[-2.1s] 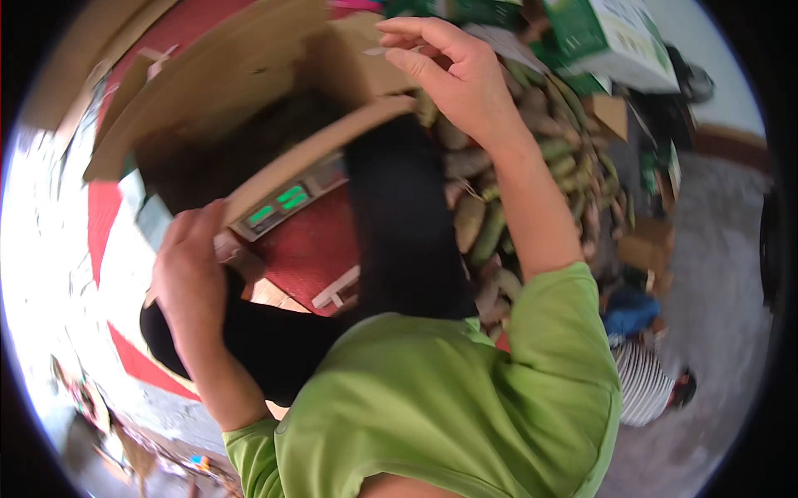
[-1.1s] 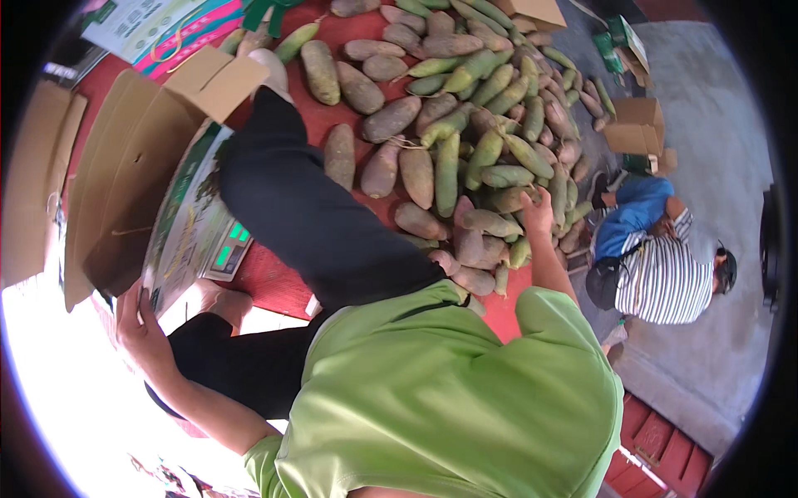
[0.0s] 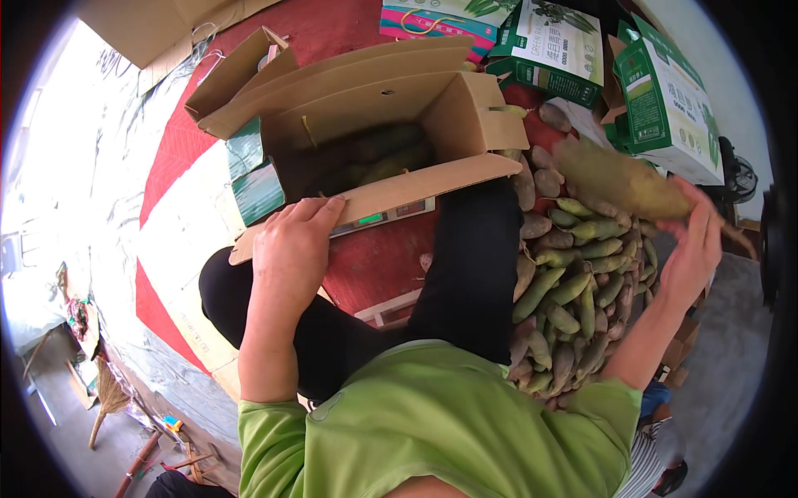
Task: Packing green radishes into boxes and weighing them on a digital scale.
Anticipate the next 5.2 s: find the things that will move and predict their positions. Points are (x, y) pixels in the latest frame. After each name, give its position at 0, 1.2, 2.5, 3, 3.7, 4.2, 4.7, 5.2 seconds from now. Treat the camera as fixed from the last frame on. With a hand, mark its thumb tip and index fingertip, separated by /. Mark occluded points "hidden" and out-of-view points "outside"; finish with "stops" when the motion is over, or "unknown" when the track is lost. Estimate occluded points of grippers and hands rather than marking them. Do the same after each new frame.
green printed carton with dark green and brown flaps: (362, 143) (411, 140) (369, 131) (359, 138) (407, 152) (411, 140) (407, 155) (382, 144)
long green radish: hidden hidden (567, 248) (541, 105) hidden hidden hidden hidden
yellowish green radish: (570, 292) (570, 292) (570, 292) (570, 292) (570, 292) (570, 292) (570, 292) (577, 253)
left hand: (321, 225)/(337, 195) (308, 195)/(320, 177) (330, 237)/(338, 208) (332, 240)/(340, 211) (317, 198)/(328, 175) (310, 187)/(316, 162) (340, 190)/(327, 163) (361, 207)/(349, 187)
right hand: (702, 201)/(684, 183) (557, 248)/(557, 245) (576, 250)/(592, 238) (600, 129)/(632, 86) (558, 204)/(558, 196) (507, 274)/(512, 267) (520, 261)/(525, 250) (586, 244)/(581, 239)

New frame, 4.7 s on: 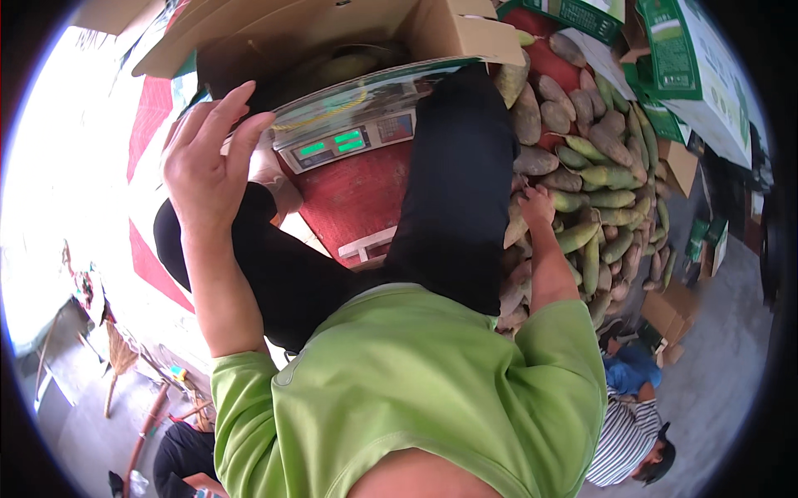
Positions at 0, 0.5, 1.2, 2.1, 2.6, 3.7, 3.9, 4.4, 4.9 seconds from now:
green printed carton with dark green and brown flaps: (343, 62) (311, 54) (288, 59) (331, 55) (431, 90) (280, 63) (278, 64) (324, 48) (371, 50)
yellowish green radish: (575, 237) (586, 199) outside hidden hidden (289, 86) (289, 86) hidden hidden
thick green radish: (577, 267) (577, 267) (577, 267) (577, 267) (577, 267) (687, 94) hidden hidden hidden
left hand: (269, 115)/(250, 87) (293, 131)/(277, 109) (291, 140)/(281, 118) (257, 130)/(261, 95) outside (263, 157)/(264, 133) (262, 165)/(267, 139) (257, 156)/(268, 130) (236, 139)/(241, 115)
right hand: (522, 199)/(528, 187) (596, 191)/(591, 184) unknown

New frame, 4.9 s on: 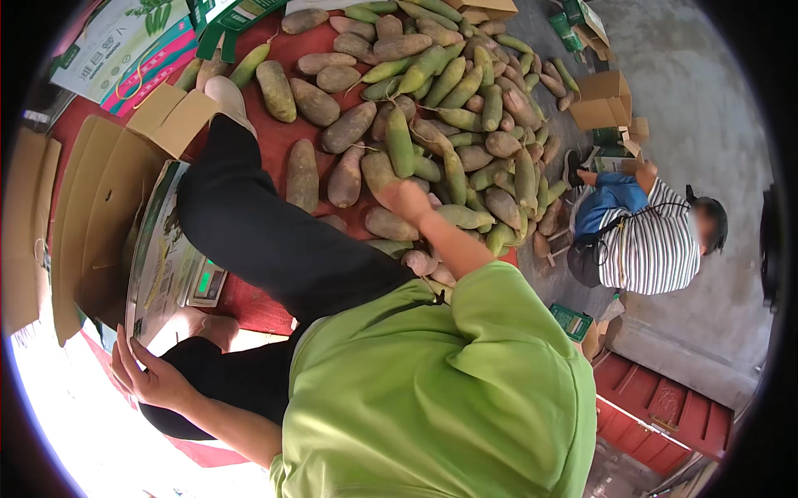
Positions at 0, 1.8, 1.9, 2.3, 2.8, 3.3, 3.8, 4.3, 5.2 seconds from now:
green printed carton with dark green and brown flaps: (131, 224) (123, 269) (123, 270) (126, 273) (126, 273) (126, 273) (126, 273) (102, 258) (97, 302)
left hand: (130, 339)/(118, 326) (137, 335)/(125, 324) (138, 337)/(126, 326) (135, 341)/(122, 332) (133, 343)/(119, 334) (133, 344)/(118, 335) (135, 342)/(114, 332) (129, 326)/(121, 319) (124, 379)/(124, 376)

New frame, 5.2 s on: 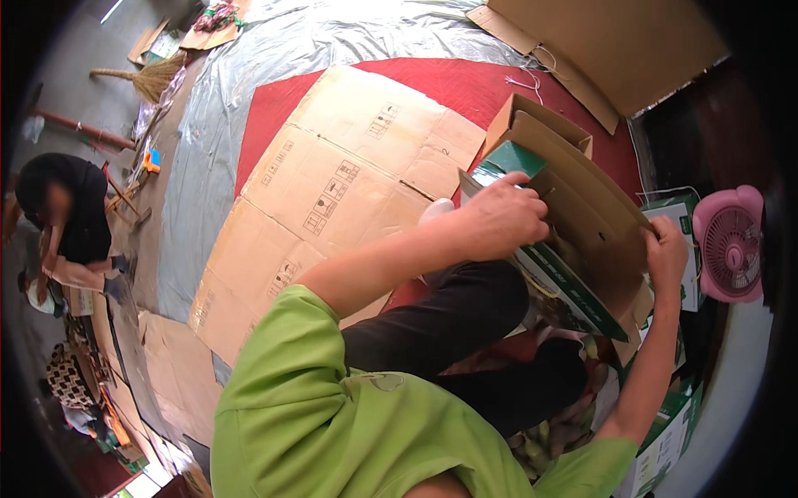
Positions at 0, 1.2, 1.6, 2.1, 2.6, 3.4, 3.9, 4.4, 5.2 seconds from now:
green printed carton with dark green and brown flaps: (567, 237) (229, 290) (227, 281) (227, 281) hidden hidden hidden hidden hidden
green and white carton with bright green flaps: (663, 442) (663, 442) (663, 442) (663, 442) (663, 442) (663, 442) (663, 442) (655, 448) outside
left hand: (519, 234)/(521, 237) (174, 296)/(175, 297) (302, 238)/(303, 223) (283, 271)/(285, 263) (301, 275)/(303, 266) (543, 262)/(556, 257) (528, 328)/(540, 323) (515, 327)/(527, 322) (526, 333)/(539, 331)
right hand: (645, 230)/(651, 230) (293, 221)/(297, 219) (447, 199)/(447, 191) (605, 397)/(610, 390) (562, 410)/(574, 408) (565, 391)/(580, 393) (652, 375)/(661, 393) (665, 377)/(666, 397) outside

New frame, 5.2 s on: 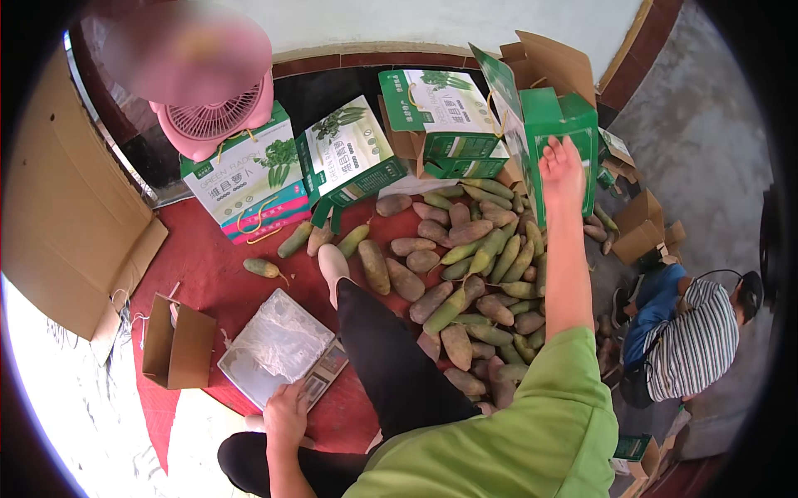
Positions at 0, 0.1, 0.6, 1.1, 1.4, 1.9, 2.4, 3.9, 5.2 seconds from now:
green and white carton with bright green flaps: (545, 118) (551, 129) (327, 176) (265, 362) (287, 360) (278, 360) (280, 353) (230, 366) (286, 348)
left hand: (305, 399)/(302, 382) (301, 399)/(298, 382) (249, 400)/(209, 376) (231, 433)/(223, 429) (244, 421)/(242, 415) (231, 418)/(226, 408) (225, 417)/(219, 411) (255, 421)/(257, 409) (233, 418)/(229, 413)
right hand: (564, 141)/(560, 137) (577, 162)/(570, 159) (459, 186)/(448, 199) (269, 283)/(274, 296) (276, 296)/(279, 297) (464, 265)/(466, 252) (565, 328)/(581, 326) (271, 363)/(264, 356) (506, 329)/(511, 316)

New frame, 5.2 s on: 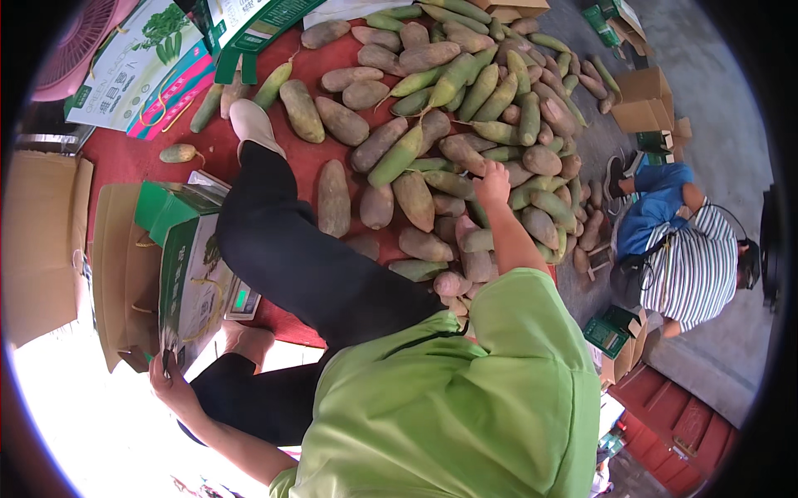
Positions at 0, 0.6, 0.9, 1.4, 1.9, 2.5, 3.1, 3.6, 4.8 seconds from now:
green and white carton with bright green flaps: (168, 271) (164, 266) (155, 281) (154, 294) (152, 295) (163, 266) (169, 265) (173, 262) (152, 276)
stubby brown radish: (464, 154) (458, 150) (443, 143) (164, 147) (159, 285) hidden hidden hidden hidden
long bright green radish: (397, 156) (397, 156) (397, 156) (397, 156) (397, 156) (397, 156) (397, 156) (394, 165) (148, 285)
left hand: (168, 355)/(165, 350) (178, 362)/(173, 350) (183, 362)/(175, 346) (186, 361)/(180, 346) (187, 363)/(180, 346) (174, 351)/(171, 341) (170, 358)/(166, 349) (172, 358)/(169, 350) (187, 357)/(179, 338)
right hand: (479, 181)/(486, 164) (462, 170)/(475, 150) (454, 163)/(468, 139) (213, 159)/(186, 103) (160, 273)/(149, 268) (387, 186)/(384, 180) (423, 171)/(424, 161) (405, 161)/(396, 154) (166, 304)/(157, 297)

